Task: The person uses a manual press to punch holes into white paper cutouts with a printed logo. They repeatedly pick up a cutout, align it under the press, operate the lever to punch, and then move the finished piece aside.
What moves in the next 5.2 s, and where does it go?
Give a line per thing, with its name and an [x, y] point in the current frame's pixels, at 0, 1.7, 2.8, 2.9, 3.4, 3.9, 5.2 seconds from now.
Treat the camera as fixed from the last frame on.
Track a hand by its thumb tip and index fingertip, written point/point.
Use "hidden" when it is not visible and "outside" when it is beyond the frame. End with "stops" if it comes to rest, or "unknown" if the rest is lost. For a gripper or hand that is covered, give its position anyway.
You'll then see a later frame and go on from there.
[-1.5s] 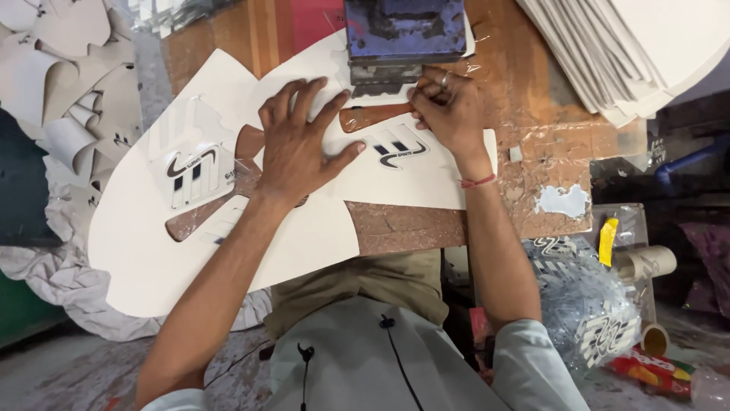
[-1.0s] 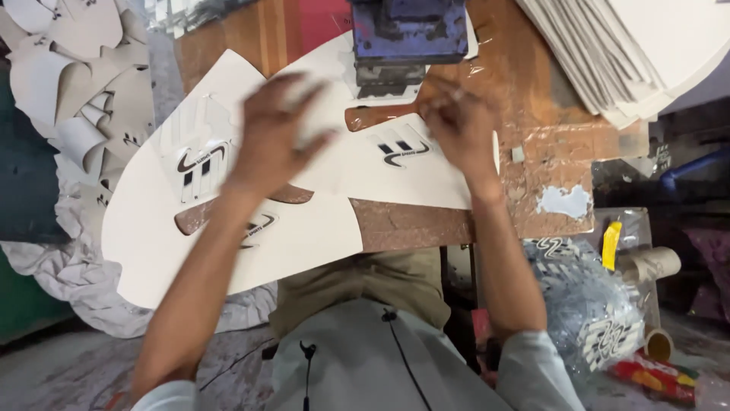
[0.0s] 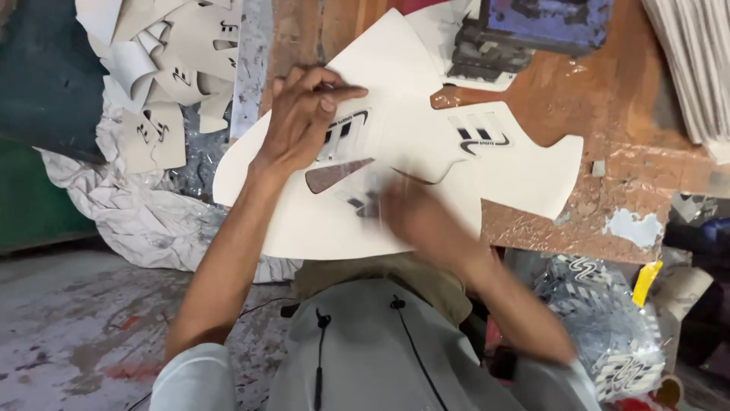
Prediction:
white shoe-upper cutout with logo: [462, 160] [410, 94] [293, 147] [267, 160] [288, 156] stops
white shoe-upper cutout with logo: hidden outside outside outside outside [441, 169] [448, 115]
clear logo transfer film: hidden hidden [334, 68] [302, 91] [289, 81] stops
clear logo transfer film: hidden hidden [632, 210] [632, 210] [632, 210] [632, 210] [640, 231]
right hand: [397, 216]/[396, 206] [492, 182]/[496, 175] outside outside outside [475, 239]/[462, 220] [636, 246]/[650, 238]

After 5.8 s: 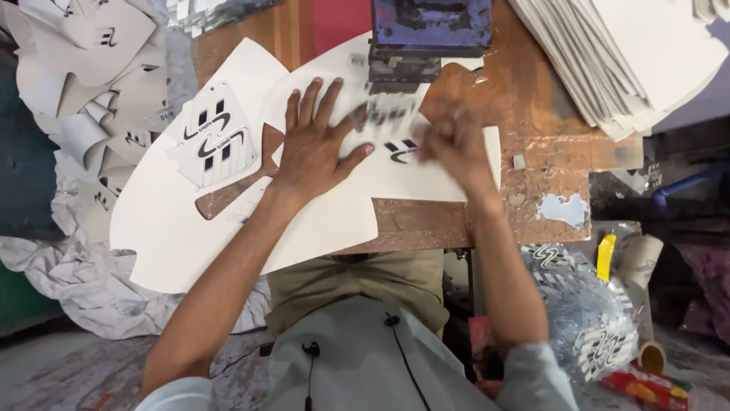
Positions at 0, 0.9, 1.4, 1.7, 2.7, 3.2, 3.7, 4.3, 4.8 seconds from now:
white shoe-upper cutout with logo: [186, 217] [186, 217] [186, 217] [186, 217] [193, 239] [239, 237] [51, 153] hidden hidden
white shoe-upper cutout with logo: [348, 131] [350, 136] [357, 131] [325, 132] [325, 132] [325, 132] [325, 132] [327, 137] [186, 206]
white shoe-upper cutout with logo: hidden hidden hidden hidden hidden hidden hidden [610, 22] [636, 26]
clear logo transfer film: [214, 137] [214, 137] [214, 137] [213, 183] [209, 313] [493, 177] [512, 180] [534, 171] [562, 173]
clear logo transfer film: [388, 114] [395, 104] [399, 102] hidden hidden hidden hidden hidden [219, 136]
left hand: [365, 152]/[358, 109] [374, 147]/[358, 91] [376, 146]/[361, 91] [278, 117]/[254, 71] [241, 336]/[245, 334] [286, 217]/[242, 150] [37, 218]/[29, 202] [347, 54]/[326, 48] [184, 138]/[152, 140]
right hand: [425, 134]/[424, 105] [425, 95]/[429, 84] [429, 94]/[432, 82] [444, 139]/[444, 131] [271, 151]/[252, 122] [514, 196]/[511, 185] [548, 176]/[541, 167] [512, 171]/[519, 178] [597, 14]/outside

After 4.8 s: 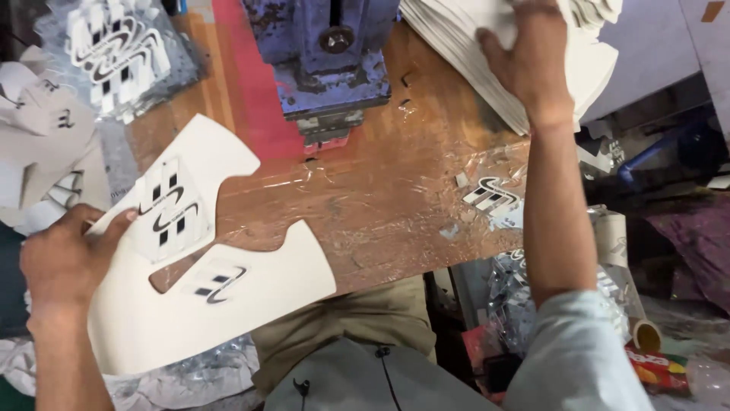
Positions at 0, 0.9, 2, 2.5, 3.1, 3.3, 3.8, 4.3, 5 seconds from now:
white shoe-upper cutout with logo: [143, 291] [130, 301] stops
white shoe-upper cutout with logo: [530, 40] [307, 239] [295, 190] [291, 194] [288, 179] [286, 177] [284, 182] stops
clear logo transfer film: [493, 192] [493, 192] [493, 192] [535, 204] [313, 171] [306, 193] [340, 133] [351, 135] [328, 143]
clear logo transfer film: [169, 209] [157, 218] stops
left hand: [130, 222]/[97, 231] [282, 209]/[275, 165] [316, 159]/[275, 102] [316, 196]/[291, 147] [320, 199]/[302, 158] [313, 201]/[303, 155] [323, 201]/[302, 153] [321, 201]/[293, 151] [320, 181]/[291, 137]
right hand: [493, 36]/[508, 7] [376, 291]/[355, 266] [383, 127]/[396, 106] [566, 212]/[567, 216] [357, 147]/[349, 138] [346, 172]/[337, 164] [372, 110]/[368, 108] [396, 127]/[399, 123] [364, 131]/[364, 112]

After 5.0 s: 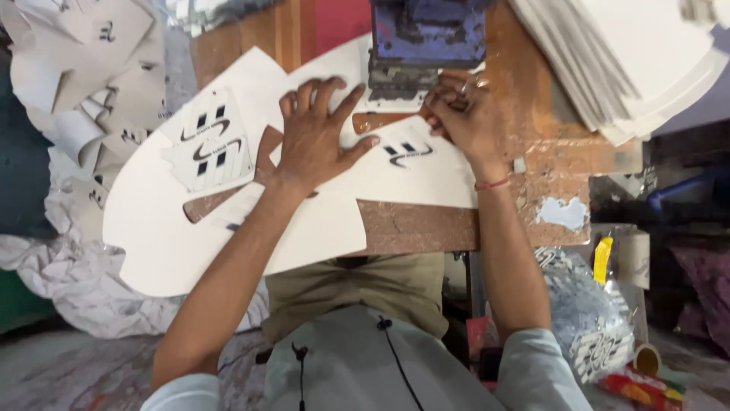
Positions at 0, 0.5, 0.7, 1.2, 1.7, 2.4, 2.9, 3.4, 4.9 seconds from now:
white shoe-upper cutout with logo: [173, 219] [173, 219] [173, 219] [173, 219] [170, 264] [203, 264] [187, 259] [19, 201] hidden
white shoe-upper cutout with logo: [347, 135] [348, 134] [350, 132] [351, 135] [308, 142] [308, 142] [308, 142] [308, 142] [214, 217]
clear logo transfer film: [401, 103] [397, 104] [397, 103] [398, 104] hidden hidden hidden hidden [214, 145]
clear logo transfer film: [211, 137] [211, 137] [211, 137] [211, 137] [193, 179] [228, 320] [357, 232] [495, 161] [563, 188]
left hand: [377, 142]/[360, 90] [379, 140]/[360, 89] [380, 140]/[363, 88] [380, 141]/[363, 90] [167, 169]/[133, 150] [233, 308]/[234, 310] [311, 236]/[298, 193] [19, 239]/[35, 238] [254, 160]/[212, 115]
right hand: [431, 101]/[435, 82] [434, 98]/[435, 78] [436, 97]/[438, 76] [436, 96]/[437, 78] [445, 179]/[442, 161] [254, 159]/[236, 128] [390, 235]/[381, 222] [495, 164]/[515, 139] unknown

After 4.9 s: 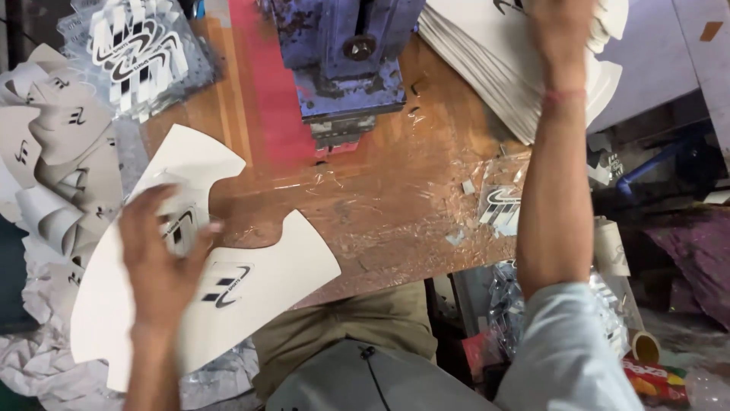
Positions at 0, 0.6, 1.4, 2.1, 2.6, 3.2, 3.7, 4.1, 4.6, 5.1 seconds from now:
white shoe-upper cutout with logo: [188, 285] [145, 298] [145, 298] [145, 298] [145, 298] [145, 298] [145, 298] [181, 298] [203, 330] [208, 314]
white shoe-upper cutout with logo: hidden [322, 240] [311, 188] [292, 180] [290, 186] [287, 188] [294, 187] [255, 203] stops
clear logo transfer film: [180, 217] [170, 219] [170, 219] [170, 219] [170, 219] [170, 219] [170, 219] [196, 233] [227, 250] [229, 228]
clear logo transfer film: [502, 200] [502, 200] [502, 200] [302, 192] [350, 138] [344, 145] [342, 142] hidden hidden hidden
left hand: [219, 226]/[172, 192] [342, 238]/[304, 175] [324, 156]/[292, 108] [325, 201]/[318, 158] [330, 197]/[301, 152] [331, 190]/[304, 143] [330, 189]/[305, 143] [227, 188]/[186, 153] [187, 235]/[162, 216] [172, 213]/[167, 178]

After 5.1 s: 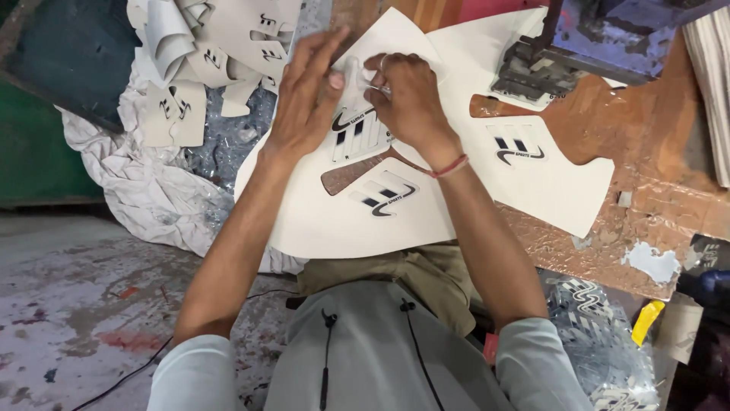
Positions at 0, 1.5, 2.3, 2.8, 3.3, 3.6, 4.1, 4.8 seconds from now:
white shoe-upper cutout with logo: [459, 108] [459, 108] [459, 108] [464, 104] [321, 144] [318, 162] [293, 138] [293, 138]
white shoe-upper cutout with logo: hidden outside outside outside outside outside [460, 174] [454, 116]
clear logo transfer film: hidden hidden hidden hidden [375, 75] [359, 85] [366, 73] [366, 73]
clear logo transfer film: hidden outside outside [686, 234] [713, 235] stops
left hand: [346, 75]/[351, 36] outside [399, 33]/[408, 30] [495, 34]/[477, 1] [342, 57]/[324, 40] [345, 91]/[314, 46] [470, 164]/[466, 73] [489, 96]/[480, 12]
right hand: [372, 93]/[376, 71] [526, 208]/[534, 203] [541, 207]/[521, 187] [695, 228]/outside outside outside [502, 263]/[501, 254] [568, 109]/[602, 97]

